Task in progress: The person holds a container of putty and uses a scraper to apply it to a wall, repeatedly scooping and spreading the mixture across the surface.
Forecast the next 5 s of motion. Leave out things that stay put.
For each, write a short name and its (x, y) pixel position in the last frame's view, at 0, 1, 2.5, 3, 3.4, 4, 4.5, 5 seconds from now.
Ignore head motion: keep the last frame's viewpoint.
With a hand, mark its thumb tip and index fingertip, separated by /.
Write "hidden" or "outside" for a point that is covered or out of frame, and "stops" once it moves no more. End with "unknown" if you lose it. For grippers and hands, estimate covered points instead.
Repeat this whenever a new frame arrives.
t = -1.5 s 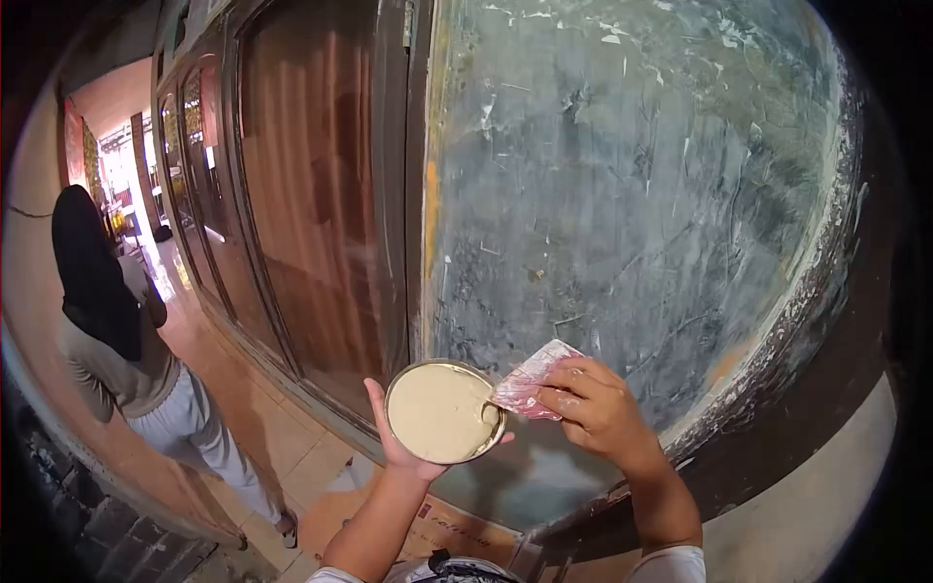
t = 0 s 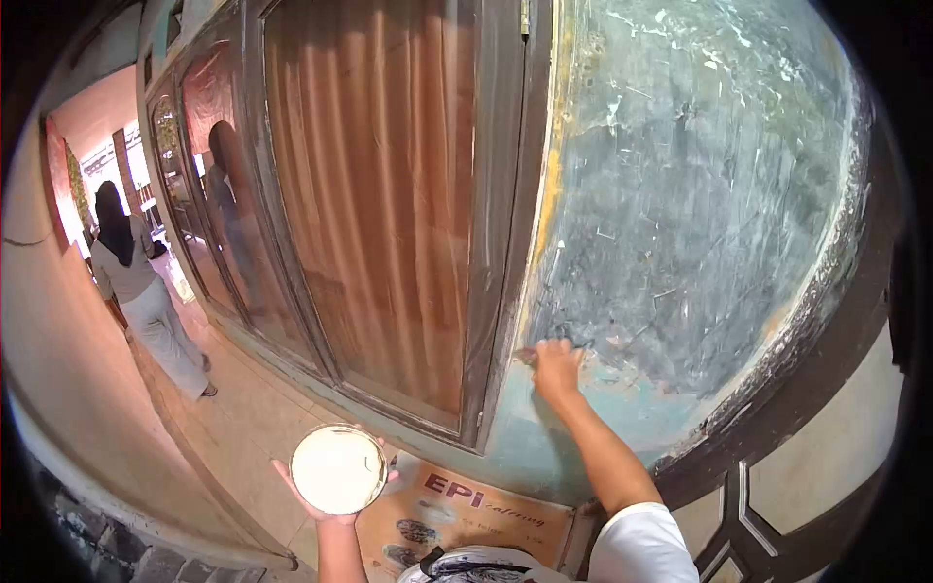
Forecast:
round container of cream putty: (338, 469) (339, 464) (334, 477) (337, 480) (334, 485) (333, 489) (347, 483) (382, 476)
red plastic putty scraper: (539, 354) (532, 360) (539, 370) (548, 378) (573, 346) (550, 382) (559, 365) (571, 312)
left hand: (274, 460)/(331, 425) (277, 455)/(329, 421) (274, 465)/(325, 433) (277, 468)/(327, 436) (278, 473)/(324, 440) (275, 478)/(318, 447) (285, 473)/(340, 441) (316, 468)/(375, 433)
right hand: (539, 362)/(537, 353) (524, 365)/(523, 357) (536, 375)/(534, 367) (543, 386)/(540, 375) (568, 347)/(569, 341) (548, 390)/(547, 383) (558, 372)/(557, 365) (575, 317)/(572, 312)

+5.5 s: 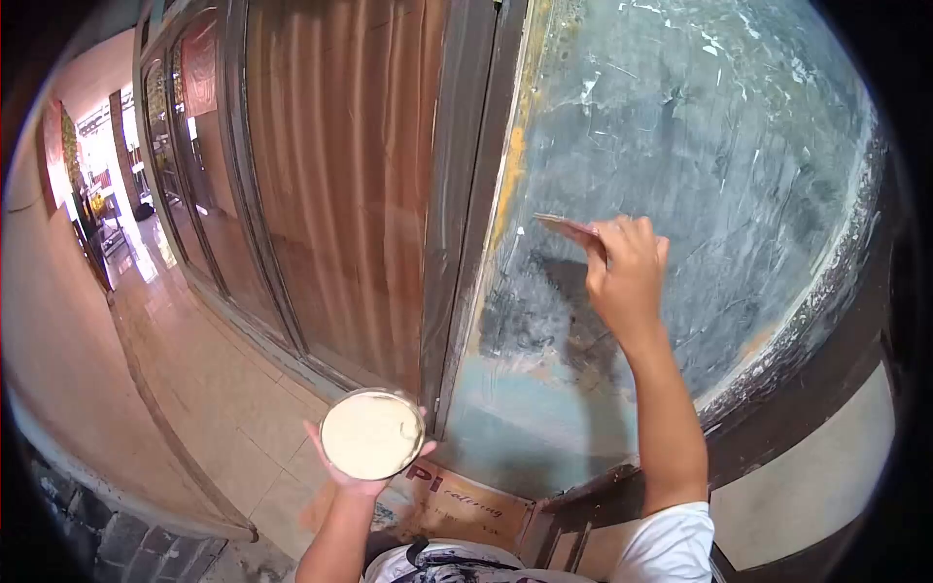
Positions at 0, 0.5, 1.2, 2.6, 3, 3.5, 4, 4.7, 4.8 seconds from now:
round container of cream putty: (372, 434) (404, 391) (435, 402) (425, 410) (362, 439) (327, 436) (325, 442) stops
red plastic putty scraper: (577, 232) (508, 347) (525, 363) (480, 397) (504, 342) (498, 346) (493, 352) (497, 324) (504, 316)
left hand: (304, 419)/(372, 386) (324, 361)/(414, 338) (350, 363)/(453, 343) (345, 375)/(428, 356) (286, 413)/(362, 382) (258, 415)/(322, 382) (256, 424)/(316, 388) (256, 431)/(316, 391) (257, 432)/(316, 390)
right hand: (593, 246)/(591, 237) (527, 390)/(511, 368) (546, 410)/(527, 390) (513, 427)/(490, 414) (515, 348)/(517, 344) (501, 352)/(507, 352) (498, 353)/(502, 353) (500, 332)/(506, 331) (507, 320)/(512, 319)

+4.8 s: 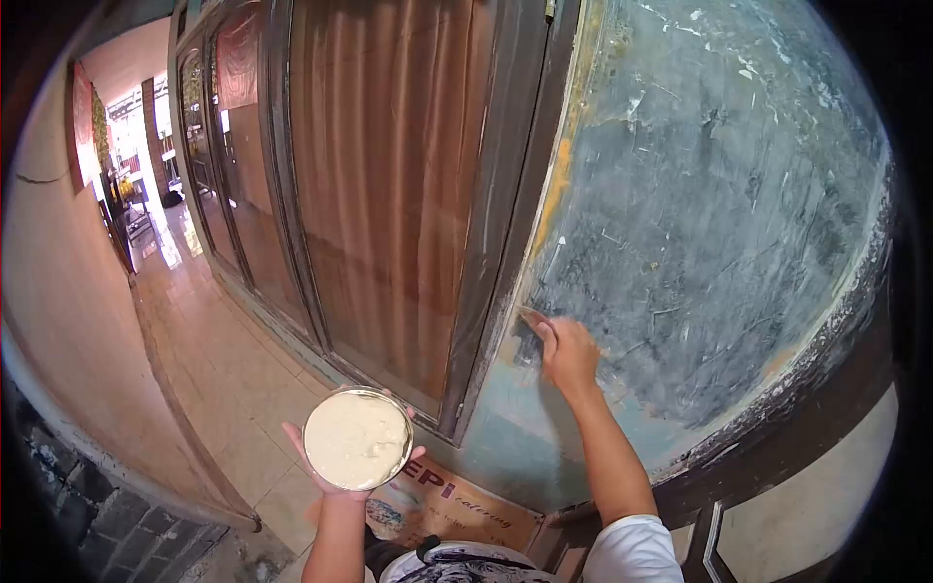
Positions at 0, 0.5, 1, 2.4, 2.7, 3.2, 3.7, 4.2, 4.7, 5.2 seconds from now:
round container of cream putty: (357, 439) (357, 442) (347, 445) (321, 450) (318, 449) (332, 442) (326, 442) (337, 444) (338, 445) (341, 451)
red plastic putty scraper: (539, 324) (532, 345) (525, 363) (518, 365) (560, 305) (563, 304) (559, 311) (548, 319) stops
left hand: (284, 421)/(351, 384) (288, 426)/(353, 391) (281, 426)/(343, 394) (254, 435)/(311, 399) (254, 434)/(309, 398) (268, 428)/(326, 395) (262, 430)/(316, 393) (272, 429)/(332, 396) stops
right hand: (543, 328)/(547, 327) (534, 350)/(538, 350) (523, 366)/(533, 362) (518, 365)/(522, 366) (556, 315)/(558, 315) (559, 319)/(563, 318) (560, 319)/(565, 324) (553, 329)/(559, 332) stops

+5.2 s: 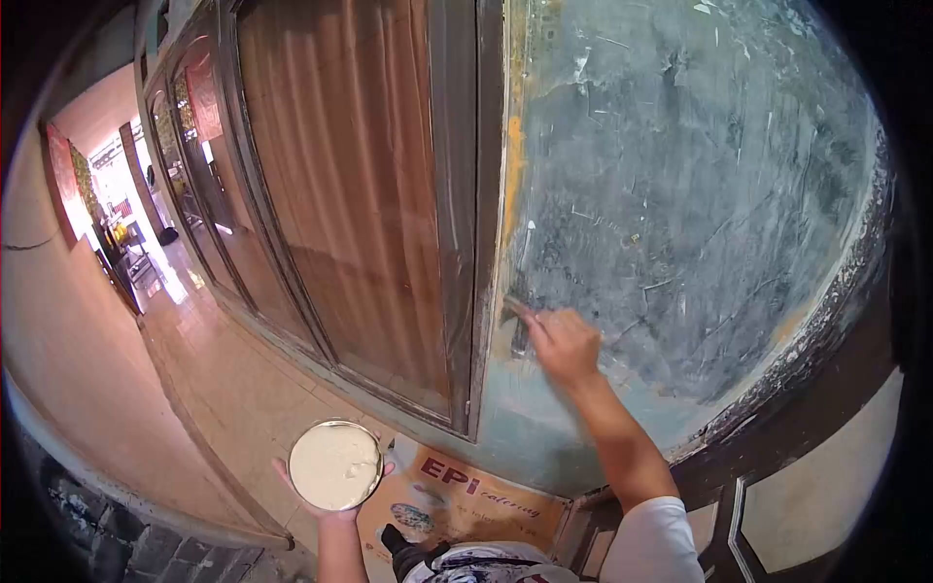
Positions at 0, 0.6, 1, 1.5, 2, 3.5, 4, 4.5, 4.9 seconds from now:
round container of cream putty: (335, 466) (346, 464) (349, 461) (351, 452) (353, 451) (488, 417) (481, 418) (351, 419) (327, 427)
red plastic putty scraper: (526, 316) (520, 375) (549, 293) (553, 297) (603, 253) (566, 369) (551, 366) (516, 341) (509, 339)
left hand: (272, 458)/(323, 418) (282, 453)/(338, 415) (285, 452)/(340, 415) (287, 442)/(344, 406) (286, 437)/(346, 401) (403, 375)/(501, 354) (399, 371)/(501, 356) (286, 396)/(352, 368) (269, 407)/(321, 377)
right hand: (529, 323)/(537, 325) (513, 377)/(517, 373) (554, 303)/(560, 305) (557, 304)/(563, 307) (604, 260)/(614, 261) (588, 411)/(568, 395) (569, 396)/(554, 378) (519, 346)/(522, 341) (512, 338)/(515, 335)

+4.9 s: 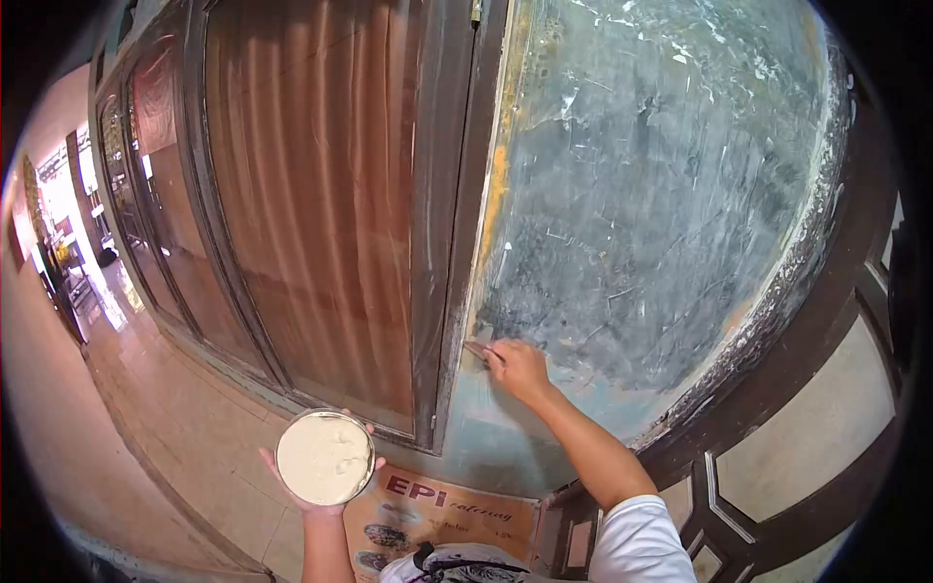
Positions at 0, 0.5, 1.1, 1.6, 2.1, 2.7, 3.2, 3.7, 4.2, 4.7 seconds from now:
red plastic putty scraper: (485, 353) (486, 356) (498, 311) (535, 271) (546, 268) (541, 276) (544, 270) (532, 288) (505, 308) (480, 358)
left hand: (259, 445)/(313, 407) (262, 438)/(323, 402) (264, 433)/(321, 396) (260, 435)/(319, 399) (263, 428)/(322, 390) unknown
right hand: (488, 351)/(490, 348) (489, 356)/(489, 351) (504, 310)/(505, 309) (548, 274)/(543, 268) (554, 270)/(553, 266) (546, 283)/(547, 278) (550, 277)/(551, 274) (536, 282)/(544, 286) (505, 298)/(520, 313) (473, 351)/(487, 355)

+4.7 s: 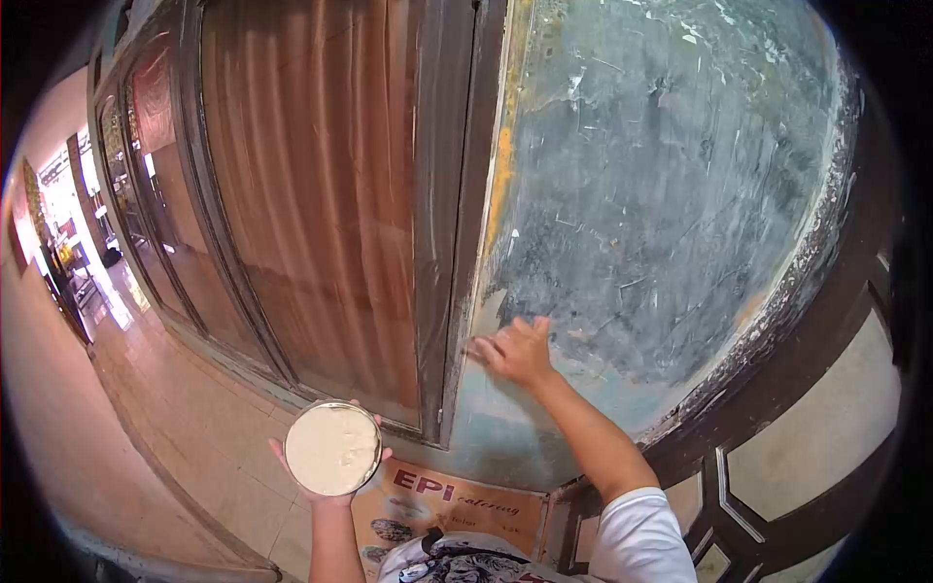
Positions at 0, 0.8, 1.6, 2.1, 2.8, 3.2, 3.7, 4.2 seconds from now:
red plastic putty scraper: (487, 351) (490, 387) (512, 309) (520, 285) (495, 365) (513, 301) (533, 292) (562, 278)
right hand: (480, 344)/(494, 348) (480, 390)/(492, 385) (510, 303)/(525, 309) (530, 276)/(541, 281) (486, 359)/(503, 361) (515, 298)/(535, 308) (537, 287)/(552, 303) (552, 279)/(571, 297)

